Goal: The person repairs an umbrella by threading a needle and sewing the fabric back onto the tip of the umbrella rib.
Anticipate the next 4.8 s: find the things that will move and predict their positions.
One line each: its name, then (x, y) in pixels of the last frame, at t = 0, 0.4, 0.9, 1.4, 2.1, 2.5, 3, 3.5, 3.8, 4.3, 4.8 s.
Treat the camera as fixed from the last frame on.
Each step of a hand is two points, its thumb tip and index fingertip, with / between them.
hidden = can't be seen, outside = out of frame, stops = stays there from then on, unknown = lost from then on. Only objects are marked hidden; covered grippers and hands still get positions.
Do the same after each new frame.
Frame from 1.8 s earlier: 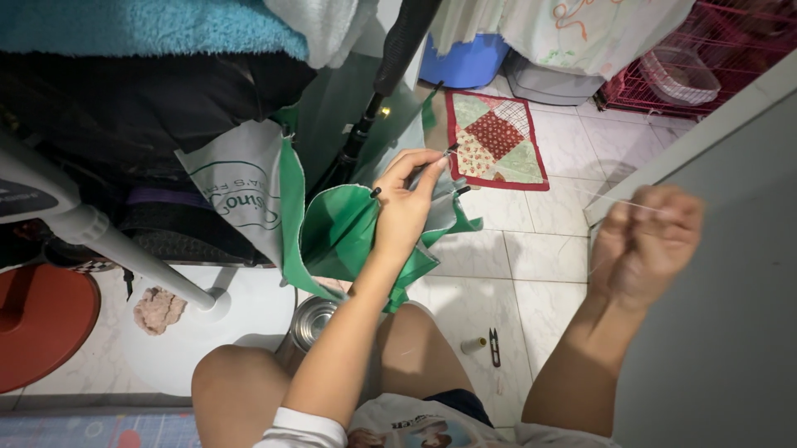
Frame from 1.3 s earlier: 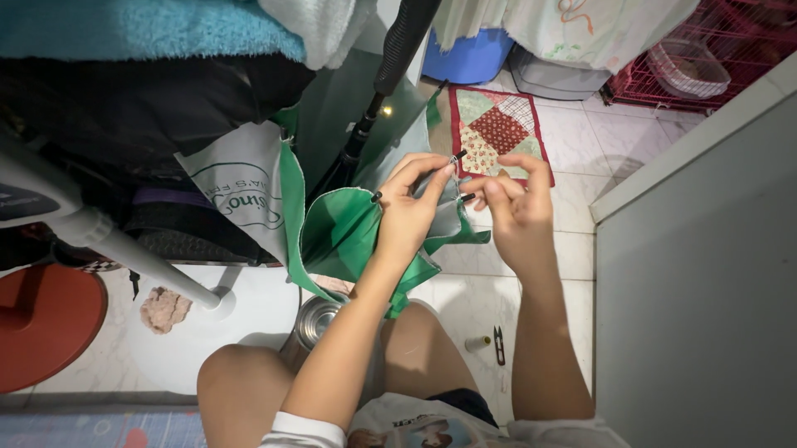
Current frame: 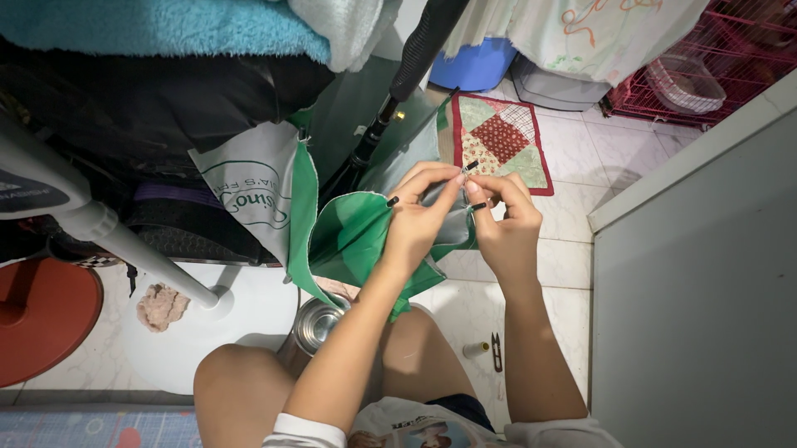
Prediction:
sewing needle with white thread: (466, 183) (472, 179) (466, 169) (630, 172) (464, 170) (521, 187) (611, 209) (507, 185) (482, 172) (467, 180) (468, 180)
right hand: (470, 187)/(474, 179) (474, 180)/(486, 165) (468, 173)/(471, 165) (632, 174)/(637, 176) (463, 180)/(469, 174) (529, 191)/(530, 188) (616, 215)/(628, 225) (523, 186)/(506, 179) (488, 171)/(486, 168) (471, 184)/(476, 184) (471, 187)/(475, 187)

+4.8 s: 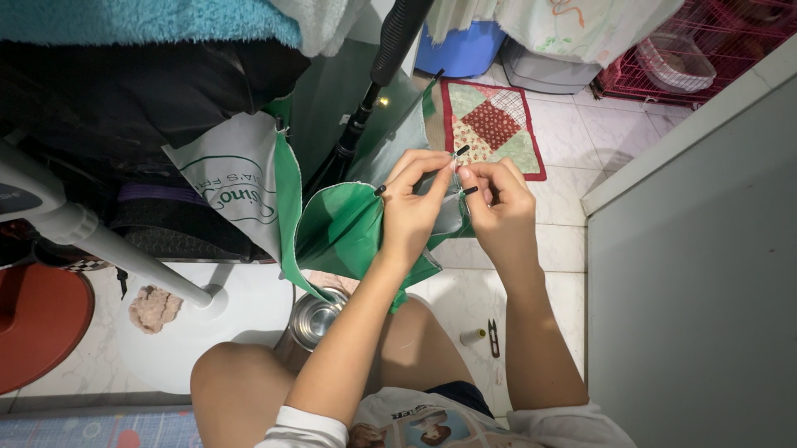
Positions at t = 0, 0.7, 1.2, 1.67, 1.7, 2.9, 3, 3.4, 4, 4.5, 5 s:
sewing needle with white thread: (460, 167) (459, 166) (462, 167) (457, 172) (457, 172) (471, 112) (496, 105) (498, 148) (466, 166) (484, 157) (472, 160)
right hand: (463, 173)/(468, 173) (464, 172)/(466, 172) (465, 172)/(467, 174) (462, 181)/(463, 181) (462, 180)/(463, 180) (471, 116)/(470, 113) (507, 111)/(504, 105) (505, 151)/(501, 148) (470, 172)/(465, 172) (499, 158)/(489, 163) (481, 156)/(475, 162)

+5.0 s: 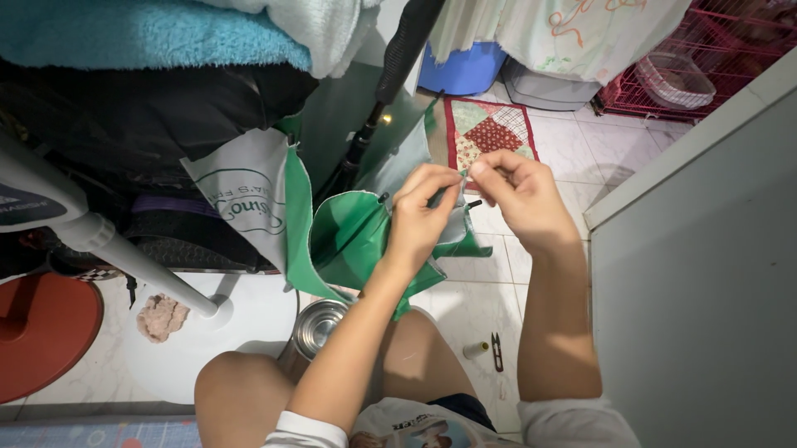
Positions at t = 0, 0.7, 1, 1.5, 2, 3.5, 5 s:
sewing needle with white thread: (470, 171) (470, 172) (458, 185) (458, 184) (475, 186) (456, 166) (526, 135)
left hand: (457, 186)/(458, 178) (444, 163)/(450, 161) (446, 161)/(451, 161) (451, 162)/(450, 165) (453, 163)/(450, 165) (434, 161)/(438, 157) (448, 176)/(447, 169)
right hand: (477, 167)/(472, 173) (478, 176)/(478, 176) (463, 195)/(464, 190) (462, 193)/(466, 186) (484, 188)/(486, 186) (459, 172)/(471, 155) (561, 111)/(540, 125)

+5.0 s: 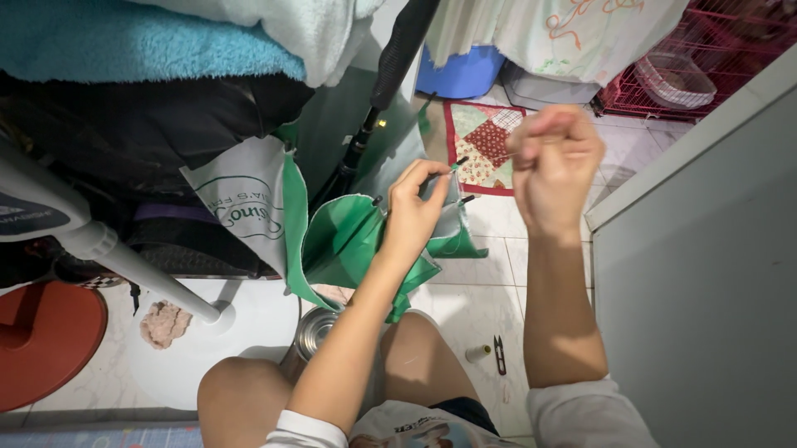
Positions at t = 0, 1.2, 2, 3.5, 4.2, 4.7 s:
sewing needle with white thread: (521, 137) (630, 229) (497, 173) (477, 217) (447, 176) (460, 176)
left hand: (446, 178)/(444, 172) (426, 165)/(424, 160) (433, 173)/(429, 165) (435, 176)/(433, 169) (440, 180)/(438, 170) (440, 180)/(439, 172)
right hand: (554, 113)/(533, 128) (688, 202)/(706, 201) (495, 179)/(495, 162) (476, 222)/(478, 220) (453, 183)/(454, 176) (466, 183)/(463, 181)

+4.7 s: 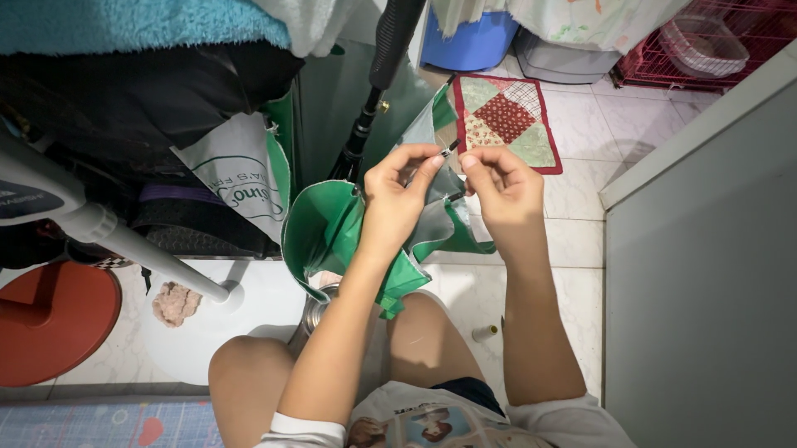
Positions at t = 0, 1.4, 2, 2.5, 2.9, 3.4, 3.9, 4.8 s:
sewing needle with white thread: (462, 156) (454, 164) (454, 168) (451, 164) (465, 152) (444, 164) (440, 163) (445, 169)
left hand: (440, 160)/(439, 152) (443, 168)/(442, 161) (438, 167)/(438, 160) (439, 167)/(439, 159) (438, 167)/(438, 159) (442, 175)/(434, 168) (433, 165)/(428, 169) (443, 175)/(438, 176)

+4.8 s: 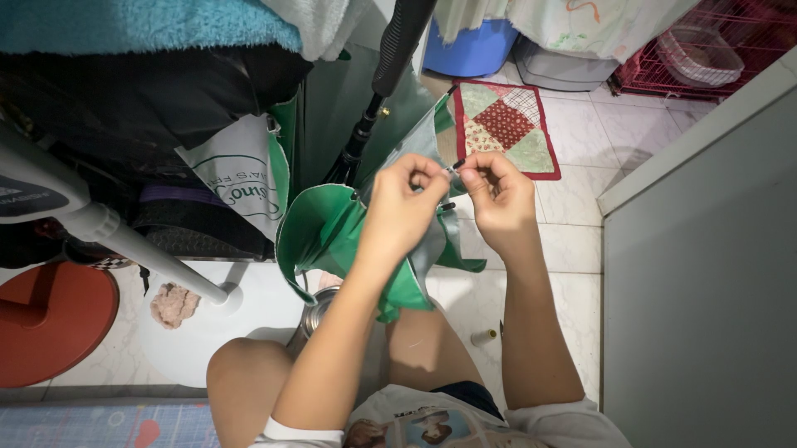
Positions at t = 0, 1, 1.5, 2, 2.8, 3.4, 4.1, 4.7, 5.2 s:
sewing needle with white thread: (448, 173) (449, 168) (437, 168) (446, 169) (457, 180) (461, 165) (616, 200) (769, 227) (590, 214)
left hand: (446, 178)/(441, 179) (440, 167)/(440, 159) (452, 176)/(444, 168) (447, 162)/(443, 167) (452, 187)/(457, 194) (455, 167)/(464, 174) (403, 139)/(407, 147) (393, 142)/(397, 151) (446, 166)/(452, 132)
right hand: (464, 171)/(463, 168) (467, 172)/(467, 173) (466, 177)/(465, 176) (458, 181)/(458, 187) (486, 163)/(485, 161) (463, 184)/(456, 161) (618, 211)/(626, 192) (789, 250)/outside (612, 214)/(600, 210)

